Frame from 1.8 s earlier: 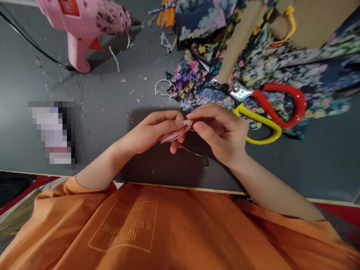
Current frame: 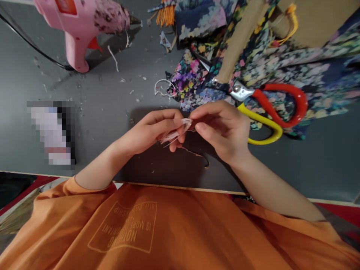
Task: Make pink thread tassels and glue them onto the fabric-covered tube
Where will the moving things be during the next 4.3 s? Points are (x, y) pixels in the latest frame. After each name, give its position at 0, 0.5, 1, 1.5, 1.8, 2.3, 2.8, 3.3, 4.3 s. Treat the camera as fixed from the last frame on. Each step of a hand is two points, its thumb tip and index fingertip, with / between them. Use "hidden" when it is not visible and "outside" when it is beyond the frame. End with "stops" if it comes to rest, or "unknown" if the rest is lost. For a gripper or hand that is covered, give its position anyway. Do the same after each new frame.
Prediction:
pink thread tassel bundle: (177, 131) (175, 136) (174, 137) (175, 138) (172, 140) (174, 138) (174, 138) (175, 135) (180, 136)
left hand: (185, 119)/(181, 134) (187, 123)/(181, 136) (188, 124)/(180, 138) (189, 128)/(179, 141) (187, 130)/(178, 143) (185, 127)/(182, 141) (188, 127)/(182, 140) (186, 123)/(182, 138) (191, 124)/(179, 142)
right hand: (194, 126)/(191, 120) (190, 132)/(187, 125) (192, 130)/(190, 129) (190, 134)/(186, 127) (188, 136)/(184, 133) (190, 135)/(186, 128) (186, 136)/(185, 128) (186, 130)/(185, 127) (189, 128)/(193, 128)

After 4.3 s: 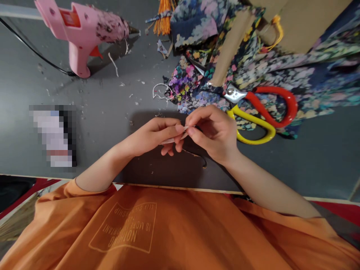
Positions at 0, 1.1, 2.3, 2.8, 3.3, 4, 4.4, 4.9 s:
pink thread tassel bundle: (178, 137) (172, 145) (181, 124) (182, 128) (181, 131) stops
left hand: (187, 125)/(177, 143) (182, 151)/(195, 130) (183, 119)/(174, 137) (186, 121)/(179, 141) (186, 122)/(179, 144) (187, 122)/(176, 141) (185, 123)/(176, 142) (185, 125)/(170, 141)
right hand: (186, 130)/(190, 129) (181, 156)/(181, 162) (194, 124)/(190, 115) (189, 124)/(185, 126) (189, 127)/(187, 128) (186, 132)/(183, 123) (185, 130)/(183, 129) (182, 134)/(180, 128)

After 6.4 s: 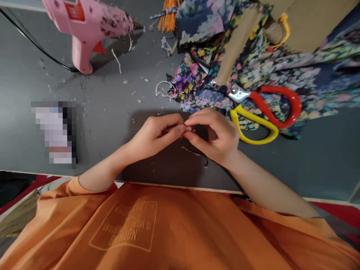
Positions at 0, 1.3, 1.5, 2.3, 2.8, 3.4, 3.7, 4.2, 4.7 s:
pink thread tassel bundle: (187, 129) (175, 128) (174, 126) (174, 124) (178, 126) (176, 124) (176, 123) (174, 124) (147, 95)
left hand: (186, 126)/(176, 137) (188, 135)/(186, 129) (188, 132)/(184, 129) (186, 129)/(184, 126) (193, 134)/(193, 121) (193, 129)/(187, 126) (188, 126)/(184, 125) (185, 128)/(186, 128) (160, 97)/(152, 94)
right hand: (184, 133)/(184, 127) (188, 131)/(187, 135) (189, 130)/(187, 134) (186, 130)/(187, 129) (189, 129)/(188, 130) (188, 128)/(188, 130) (185, 132)/(190, 118) (182, 133)/(187, 131) (207, 107)/(204, 99)

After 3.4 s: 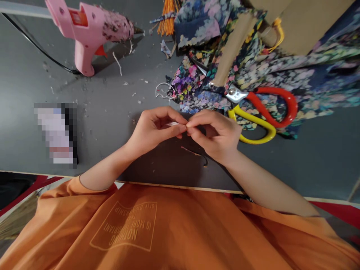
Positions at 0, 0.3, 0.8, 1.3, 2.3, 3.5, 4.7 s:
pink thread tassel bundle: (175, 124) (175, 123) (173, 124) (147, 96) (157, 102) (166, 110) (177, 115)
pale pink thread strand: (164, 91) (164, 91) (164, 91) (164, 91) (177, 107) (181, 113) (182, 116)
left hand: (191, 129)/(186, 126) (187, 126)/(183, 125) (184, 128)/(185, 128) (159, 98)/(152, 95) (170, 102)/(162, 102) (175, 108)/(171, 109) (176, 118)/(182, 114)
right hand: (187, 128)/(187, 130) (184, 132)/(188, 118) (181, 133)/(186, 131) (205, 107)/(203, 100) (185, 107)/(186, 115) (185, 116)/(188, 94) (185, 120)/(184, 117)

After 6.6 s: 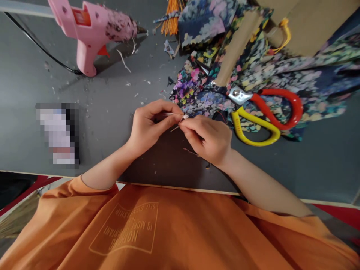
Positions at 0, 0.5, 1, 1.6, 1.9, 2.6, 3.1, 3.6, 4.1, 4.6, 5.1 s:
pink thread tassel bundle: (175, 115) (177, 121) (180, 124) (175, 116) (179, 118) (180, 121) (188, 127) (178, 121) (180, 121) (177, 116) (178, 118)
pale pink thread strand: (183, 119) (186, 122) (189, 125) (183, 119) (186, 120) hidden hidden hidden hidden hidden hidden
left hand: (183, 116)/(181, 117) (182, 121)/(184, 124) (188, 124)/(185, 125) (181, 118)/(178, 119) (185, 119)/(182, 122) (179, 119)/(177, 122) (184, 125)/(182, 127) (181, 121)/(180, 123) (180, 121)/(178, 123) (178, 116)/(176, 119) (183, 125)/(180, 127)
right hand: (181, 126)/(178, 127) (191, 123)/(187, 127) (192, 118)/(187, 121) (185, 126)/(181, 128) (187, 122)/(185, 127) (187, 123)/(186, 126) (190, 117)/(190, 123) (184, 122)/(184, 128) (187, 122)/(187, 126) (180, 123)/(182, 128) (187, 120)/(190, 127)

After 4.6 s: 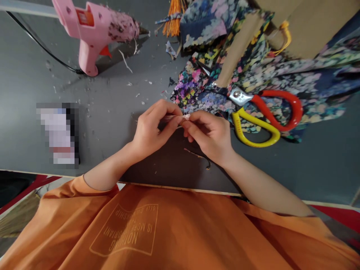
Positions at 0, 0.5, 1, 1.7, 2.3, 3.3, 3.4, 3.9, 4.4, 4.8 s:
pink thread tassel bundle: (178, 116) (179, 118) (180, 120) (178, 123) (178, 120) hidden hidden (180, 118) (187, 118) (188, 120)
left hand: (179, 116)/(177, 119) (184, 125)/(180, 127) (182, 120)/(181, 122) (181, 122)/(178, 124) (180, 119)/(179, 121) (182, 120)/(178, 122) (181, 119)/(179, 121) (180, 119)/(180, 120) (189, 119)/(183, 125) (192, 121)/(184, 127)
right hand: (181, 123)/(183, 128) (188, 121)/(191, 128) (185, 124)/(183, 129) (188, 122)/(186, 125) (186, 128)/(182, 130) (187, 121)/(186, 125) (187, 122)/(186, 125) (189, 123)/(185, 124) (189, 119)/(188, 122) (189, 122)/(187, 125)

